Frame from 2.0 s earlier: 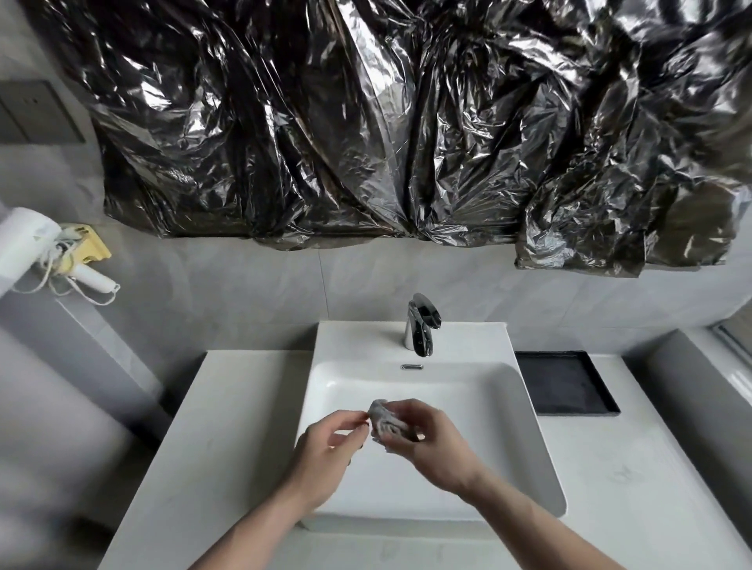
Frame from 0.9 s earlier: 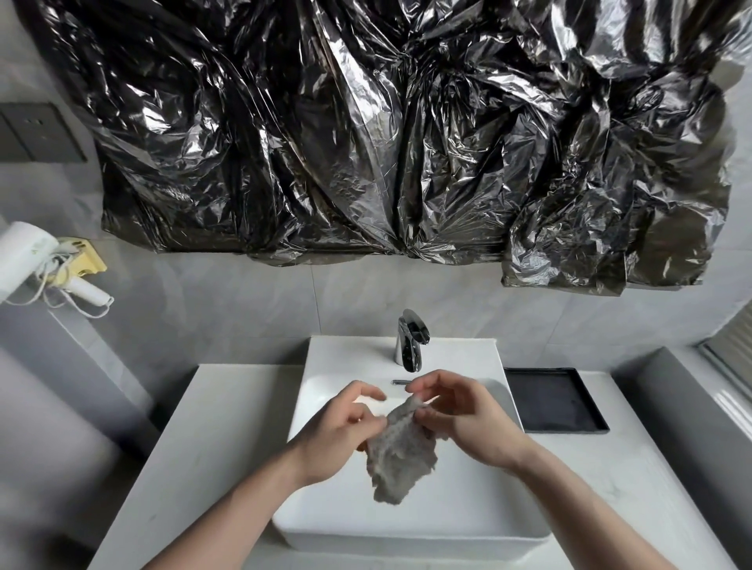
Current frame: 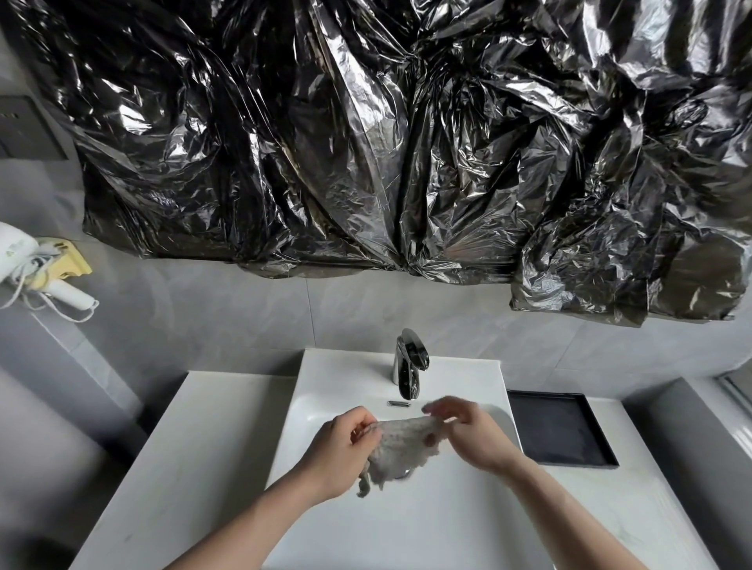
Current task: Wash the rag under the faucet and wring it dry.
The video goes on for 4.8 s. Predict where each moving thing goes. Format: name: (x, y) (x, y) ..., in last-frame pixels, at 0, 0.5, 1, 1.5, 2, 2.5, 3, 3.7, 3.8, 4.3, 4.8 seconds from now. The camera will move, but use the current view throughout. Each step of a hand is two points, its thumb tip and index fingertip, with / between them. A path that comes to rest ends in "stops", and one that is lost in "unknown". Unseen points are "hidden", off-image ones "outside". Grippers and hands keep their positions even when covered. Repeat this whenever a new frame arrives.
grey rag: (399, 448) (358, 457) (347, 487) (382, 458) (422, 459) (434, 444) (442, 437) (393, 443) (394, 438) (406, 448) (411, 430)
left hand: (377, 427)/(371, 440) (360, 424)/(361, 429) (355, 443)/(362, 446) (380, 471)/(383, 435) (401, 445)/(372, 464) (399, 423)/(394, 405) (408, 404)/(405, 413) (365, 402)/(378, 402) (363, 402)/(372, 409) (379, 386)/(379, 400) (396, 426)/(404, 428)
right hand: (445, 433)/(424, 417) (410, 363)/(413, 359) (364, 455)/(356, 476) (405, 463)/(379, 462) (449, 438)/(457, 450) (466, 408)/(465, 418) (474, 409)/(470, 413) (415, 416)/(414, 427) (417, 404)/(418, 417) (406, 429)/(406, 440) (411, 413)/(400, 408)

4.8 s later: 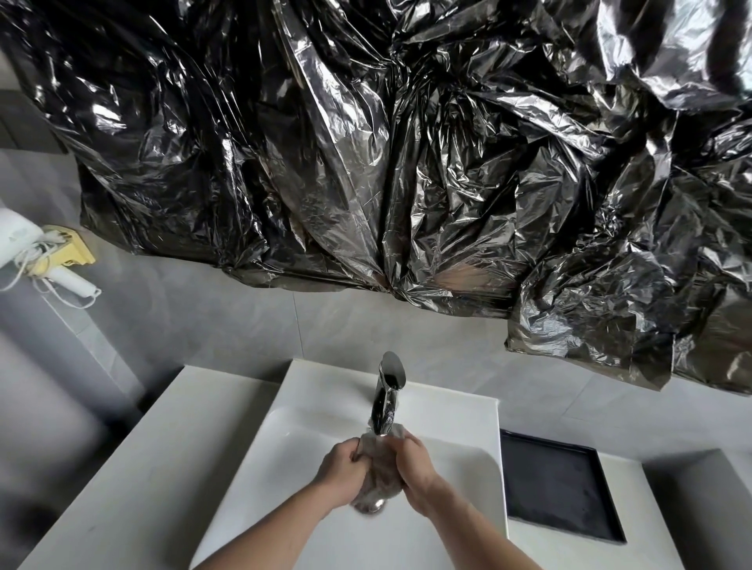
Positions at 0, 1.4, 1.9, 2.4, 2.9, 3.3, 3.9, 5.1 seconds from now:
grey rag: (378, 468) (372, 472) (366, 451) (366, 446) (365, 467) (373, 453) (372, 450) (387, 450)
left hand: (364, 461)/(372, 465) (368, 426)/(372, 454) (348, 443)/(341, 455) (356, 457)/(366, 448) (366, 455)/(381, 457) (346, 457)/(353, 451) (382, 460)/(371, 445) (372, 414)/(398, 369)
right hand: (381, 449)/(370, 442) (399, 458)/(404, 449) (382, 440)/(378, 461) (381, 443)/(392, 436) (369, 440)/(351, 458) (360, 472)/(368, 472) (372, 470)/(371, 445) (377, 453)/(390, 467)

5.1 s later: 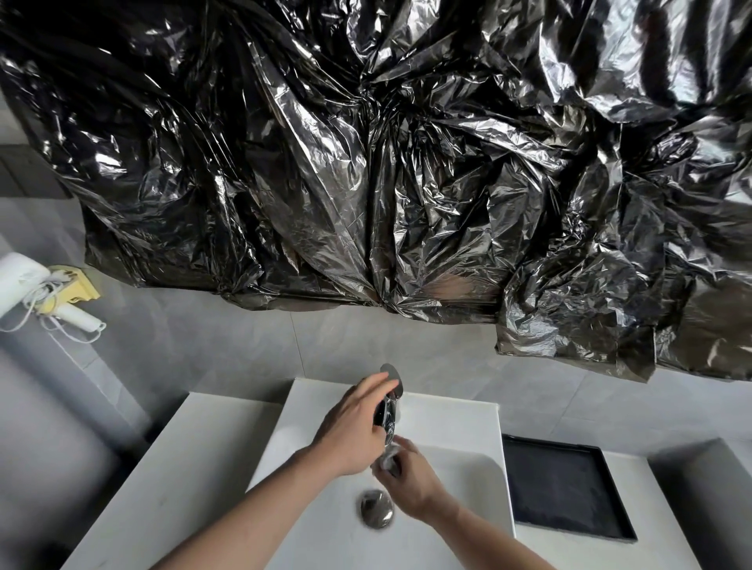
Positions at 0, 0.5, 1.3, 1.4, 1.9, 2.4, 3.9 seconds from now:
grey rag: (390, 461) (385, 462) (400, 469) (396, 474) (401, 477) (429, 495) (377, 467)
chrome faucet handle: (391, 380) (390, 380) (390, 382) (390, 381) (389, 384) (389, 395) (389, 395)
left hand: (371, 425)/(394, 380) (371, 428)/(399, 383) (376, 449)/(401, 386) (374, 446)/(400, 387) (366, 451)/(400, 394) (389, 515)/(429, 469) (357, 478)/(354, 482)
right hand: (380, 464)/(394, 478) (371, 476)/(381, 470) (401, 448)/(393, 481) (398, 444)/(389, 479) (387, 465)/(382, 466) (428, 544)/(416, 513) (400, 473)/(389, 474)

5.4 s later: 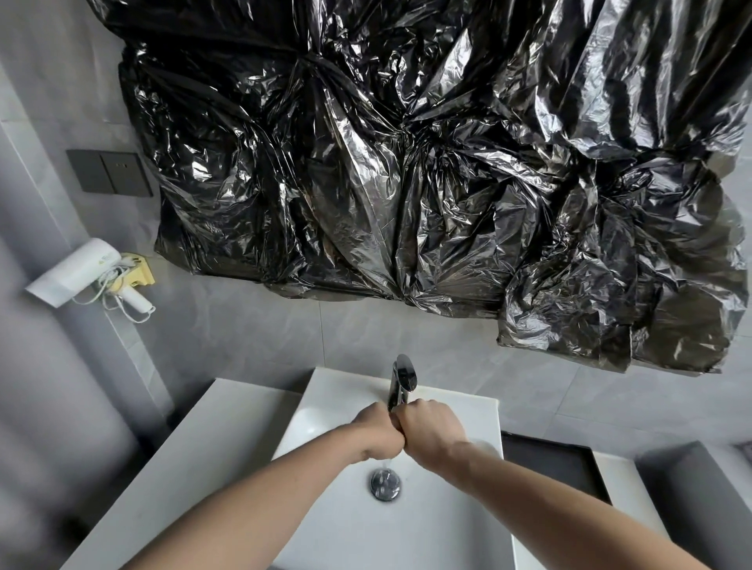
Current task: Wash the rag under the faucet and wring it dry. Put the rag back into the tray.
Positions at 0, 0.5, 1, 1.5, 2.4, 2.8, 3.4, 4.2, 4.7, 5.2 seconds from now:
grey rag: (397, 424) (413, 417) (398, 426) (399, 426) (412, 506) (417, 520) outside outside outside outside
left hand: (388, 442)/(394, 444) (386, 440)/(424, 396) (382, 422)/(381, 422) (401, 456)/(402, 449) (401, 513)/(401, 500) (362, 501)/(368, 504) (358, 569)/(380, 544) outside outside outside
right hand: (416, 430)/(405, 435) (395, 444)/(416, 438) (415, 436)/(409, 442) (412, 434)/(407, 433) (415, 488)/(423, 507) (443, 505)/(428, 506) (443, 502)/(424, 498) outside outside outside

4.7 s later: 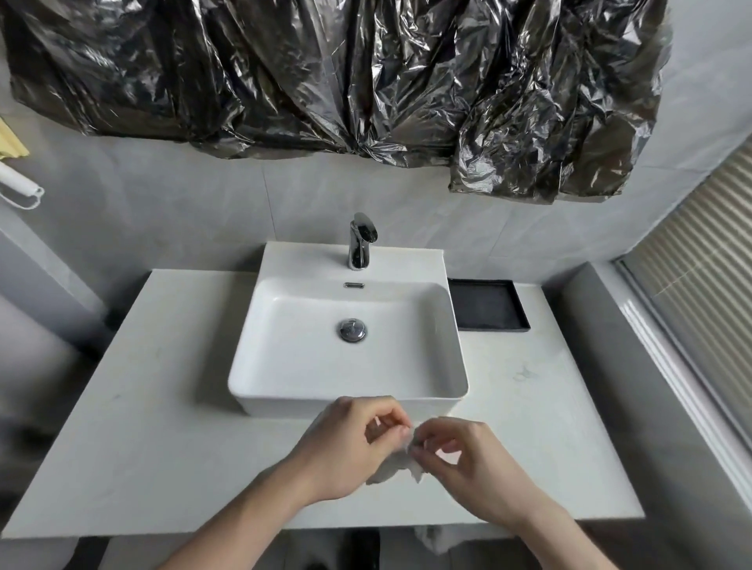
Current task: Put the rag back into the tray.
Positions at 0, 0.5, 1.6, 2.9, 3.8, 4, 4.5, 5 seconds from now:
grey rag: (399, 460) (439, 450) (470, 467) (436, 475) (550, 397) (540, 345) (515, 319) (491, 301)
left hand: (409, 425)/(409, 427) (386, 419)/(402, 419) (425, 454)/(426, 460) (409, 508)/(418, 493) (526, 391)/(525, 382) (531, 340)/(519, 341) (503, 301)/(494, 309) (479, 293)/(465, 284)
right hand: (410, 449)/(411, 450) (507, 424)/(487, 422) (504, 441)/(494, 441) (453, 461)/(456, 446) (555, 380)/(545, 375) (552, 339)/(548, 333) (523, 307)/(522, 313) (504, 291)/(508, 290)

